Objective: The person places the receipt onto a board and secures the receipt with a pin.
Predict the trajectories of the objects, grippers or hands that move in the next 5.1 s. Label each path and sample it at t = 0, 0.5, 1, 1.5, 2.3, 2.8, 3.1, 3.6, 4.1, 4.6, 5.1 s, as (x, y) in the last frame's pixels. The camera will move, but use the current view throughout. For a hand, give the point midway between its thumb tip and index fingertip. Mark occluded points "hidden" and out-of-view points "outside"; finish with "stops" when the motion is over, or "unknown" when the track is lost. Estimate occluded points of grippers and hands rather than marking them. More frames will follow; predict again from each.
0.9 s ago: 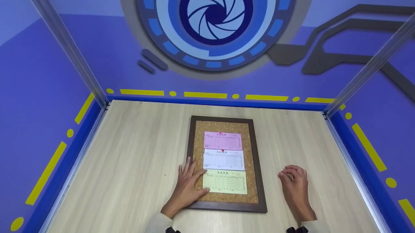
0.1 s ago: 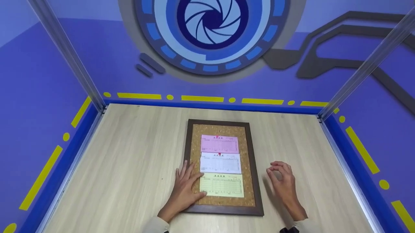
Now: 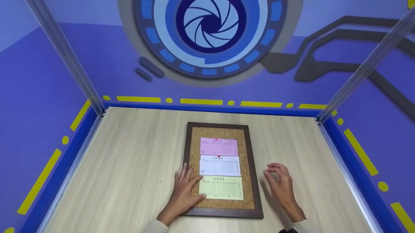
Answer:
small push pin: (265, 172) (254, 170) (246, 170) (238, 171) (229, 175) (224, 175) (221, 176) stops
right hand: (267, 175) (256, 173) (247, 174) (240, 176) (230, 179) (226, 178) stops

